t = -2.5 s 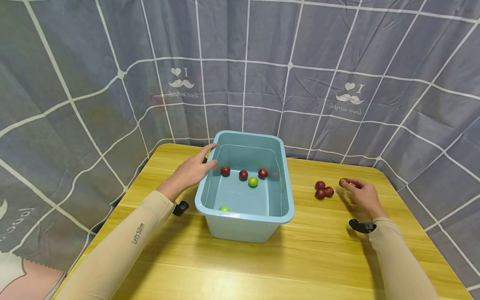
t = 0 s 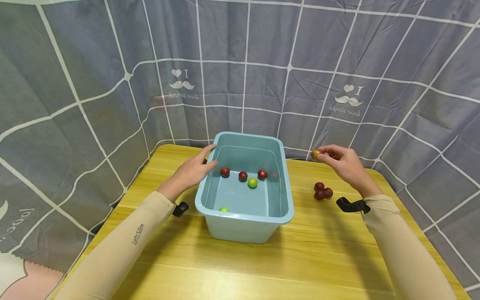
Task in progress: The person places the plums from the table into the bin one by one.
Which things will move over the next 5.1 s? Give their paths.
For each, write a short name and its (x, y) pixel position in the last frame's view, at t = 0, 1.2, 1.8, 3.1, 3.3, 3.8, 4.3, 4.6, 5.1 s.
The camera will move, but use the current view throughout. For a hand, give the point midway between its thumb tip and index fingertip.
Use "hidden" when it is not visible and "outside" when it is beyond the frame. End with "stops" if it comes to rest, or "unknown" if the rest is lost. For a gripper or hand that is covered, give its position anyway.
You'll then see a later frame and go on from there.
red-yellow plum: (316, 154) (293, 145) (280, 144) (256, 146) (254, 147) (247, 188) stops
right hand: (316, 154) (293, 145) (280, 144) (252, 147) (249, 148) (248, 147) (257, 148) (266, 151) (283, 154)

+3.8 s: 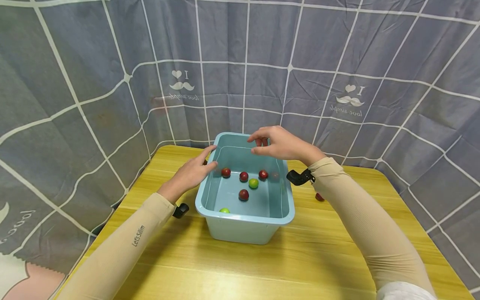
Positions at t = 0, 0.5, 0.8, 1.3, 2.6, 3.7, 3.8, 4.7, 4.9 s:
right hand: (248, 148) (257, 149) (266, 152) (283, 155) (315, 168) (325, 174) (326, 175) (331, 181) (331, 183)

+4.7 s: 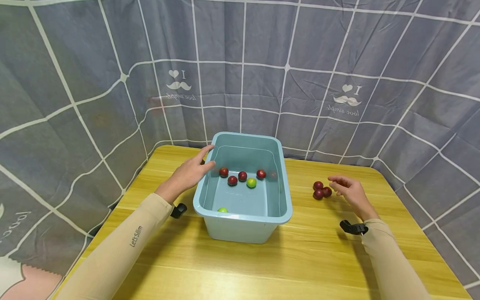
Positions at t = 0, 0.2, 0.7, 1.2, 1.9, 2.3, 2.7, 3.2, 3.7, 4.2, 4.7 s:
right hand: (328, 181) (328, 182) (329, 186) (327, 187) (325, 189) (325, 190) (325, 191) (327, 190) stops

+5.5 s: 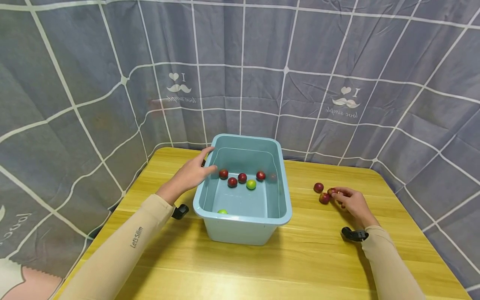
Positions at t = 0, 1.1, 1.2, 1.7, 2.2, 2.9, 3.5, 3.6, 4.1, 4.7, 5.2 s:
red plum: (332, 193) (336, 188) (336, 186) (335, 181) (331, 173) (323, 161) (313, 152) (312, 151) (299, 147) (287, 144) (274, 142)
right hand: (332, 191) (336, 187) (336, 186) (335, 180) (332, 173) (324, 161) (314, 153) (312, 152) (299, 146) (287, 143) (274, 142)

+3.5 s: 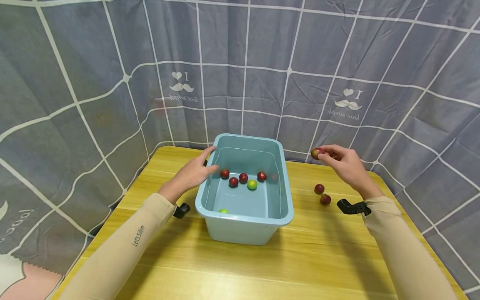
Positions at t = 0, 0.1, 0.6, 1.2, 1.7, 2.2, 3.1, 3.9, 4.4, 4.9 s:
red plum: (316, 153) (314, 153) (302, 147) (290, 144) (278, 142) (262, 144) (247, 156) hidden hidden hidden
right hand: (316, 154) (314, 153) (302, 147) (290, 144) (278, 142) (261, 144) (245, 159) (251, 160) (263, 161) (277, 163)

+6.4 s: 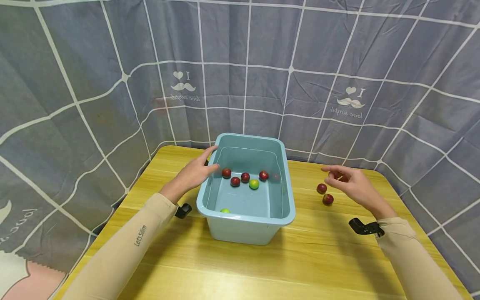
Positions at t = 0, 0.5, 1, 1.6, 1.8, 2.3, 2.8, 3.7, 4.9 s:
red plum: (328, 199) (328, 199) (328, 199) (328, 199) (329, 197) (329, 198) (329, 198) (330, 189) (311, 160)
right hand: (321, 175) (329, 182) (330, 188) (329, 193) (328, 194) (327, 196) (327, 198) (327, 191) (310, 161)

